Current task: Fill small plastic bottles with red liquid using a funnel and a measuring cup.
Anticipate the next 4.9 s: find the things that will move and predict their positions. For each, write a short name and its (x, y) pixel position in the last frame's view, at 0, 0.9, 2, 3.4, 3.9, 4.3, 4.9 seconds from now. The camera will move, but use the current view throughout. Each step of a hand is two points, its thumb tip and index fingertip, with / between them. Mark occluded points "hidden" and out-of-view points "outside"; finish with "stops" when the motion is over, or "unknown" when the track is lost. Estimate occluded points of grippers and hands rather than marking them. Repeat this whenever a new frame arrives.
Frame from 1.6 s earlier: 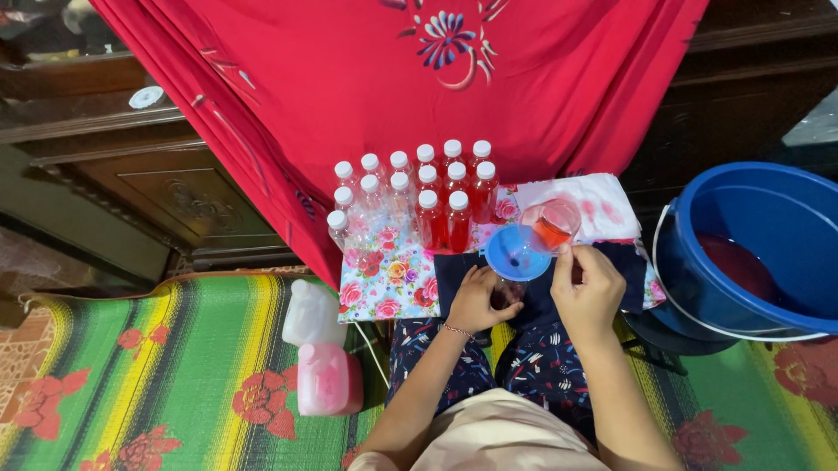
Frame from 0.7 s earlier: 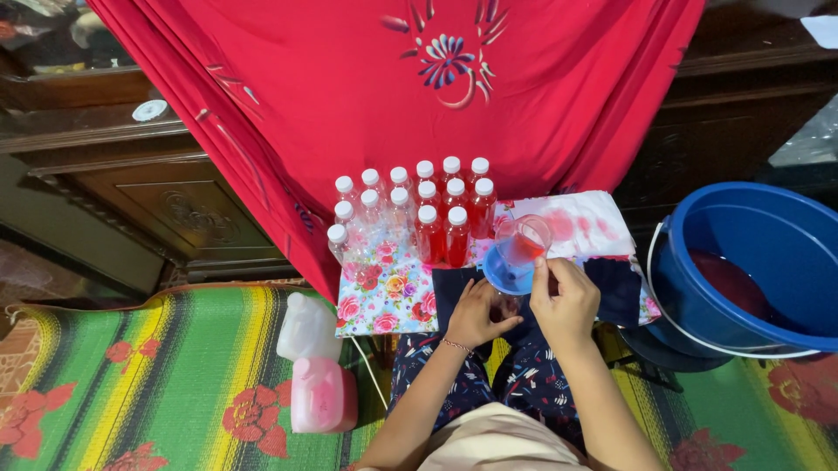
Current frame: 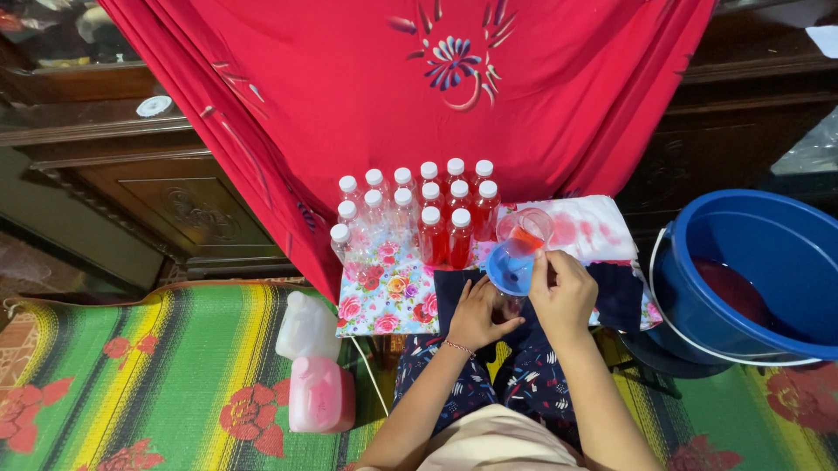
clear plastic measuring cup: (525, 234) (537, 219) (560, 227) (518, 235) (518, 223) (518, 213) (539, 207)
right hand: (539, 250)/(537, 269) (554, 234)/(549, 259) (576, 246)/(569, 266) (536, 253)/(533, 277) (536, 240)/(531, 262) (535, 230)/(531, 257) (556, 225)/(549, 244)

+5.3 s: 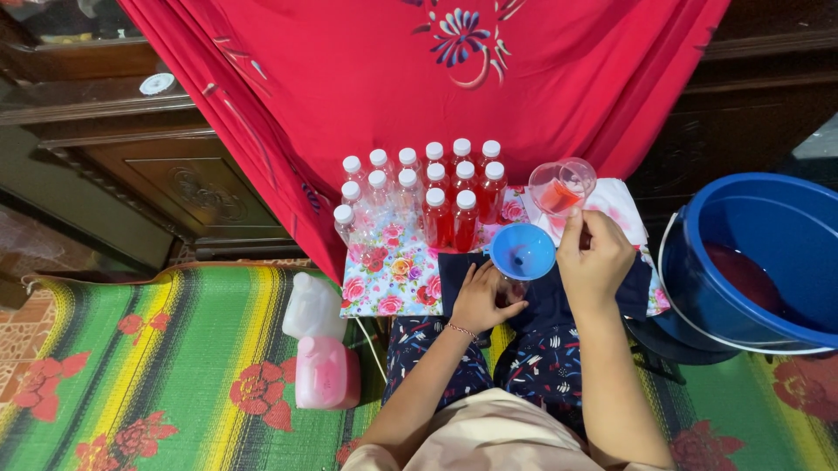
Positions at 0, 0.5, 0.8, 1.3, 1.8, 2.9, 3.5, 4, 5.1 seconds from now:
clear plastic measuring cup: (562, 187) (572, 195) (574, 199) (552, 212) (534, 216) (526, 205) (528, 201) (540, 207) (547, 206)
right hand: (577, 208)/(570, 226) (589, 215)/(581, 237) (589, 221)/(580, 242) (569, 232)/(561, 251) (551, 233)/(545, 255) (540, 227)/(536, 245) (540, 221)/(537, 240) (553, 228)/(549, 249) (559, 229)/(554, 245)

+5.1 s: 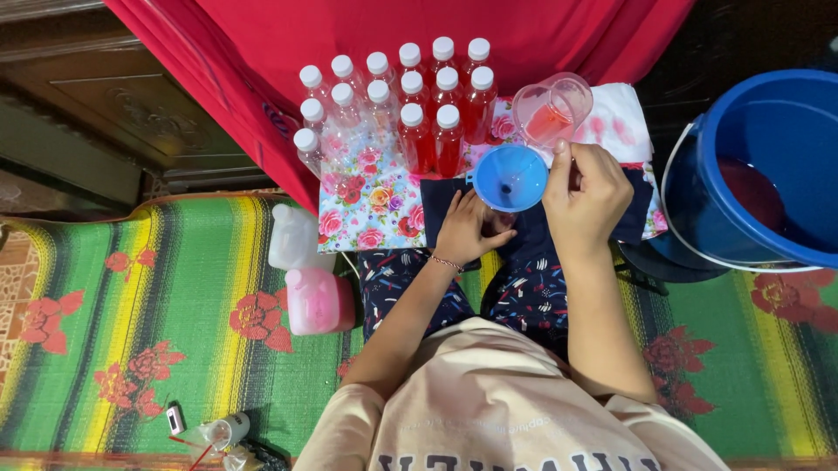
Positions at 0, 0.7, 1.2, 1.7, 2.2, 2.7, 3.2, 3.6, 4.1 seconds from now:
clear plastic measuring cup: (551, 111) (553, 114) (555, 117) (553, 119) (551, 121) (549, 124) (555, 117) (564, 124) (542, 135)
right hand: (564, 141)/(557, 161) (565, 141)/(558, 160) (567, 143)/(562, 163) (566, 145)/(560, 166) (563, 147)/(558, 169) (562, 151)/(555, 172) (568, 147)/(567, 162) (581, 156)/(584, 171) (553, 167)/(559, 183)

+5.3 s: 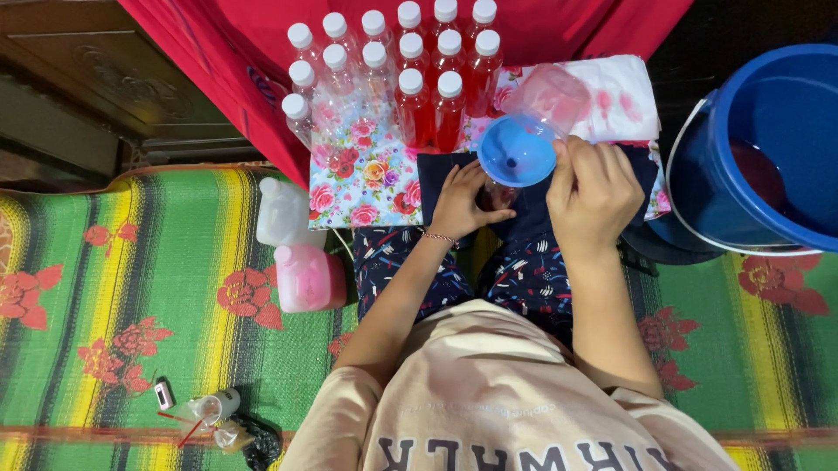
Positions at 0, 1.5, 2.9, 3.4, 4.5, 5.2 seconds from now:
clear plastic measuring cup: (547, 102) (569, 100) (571, 99) (569, 101) stops
right hand: (558, 139)/(563, 148) (579, 139)/(581, 151) (581, 139)/(581, 152) (577, 138)/(577, 151) stops

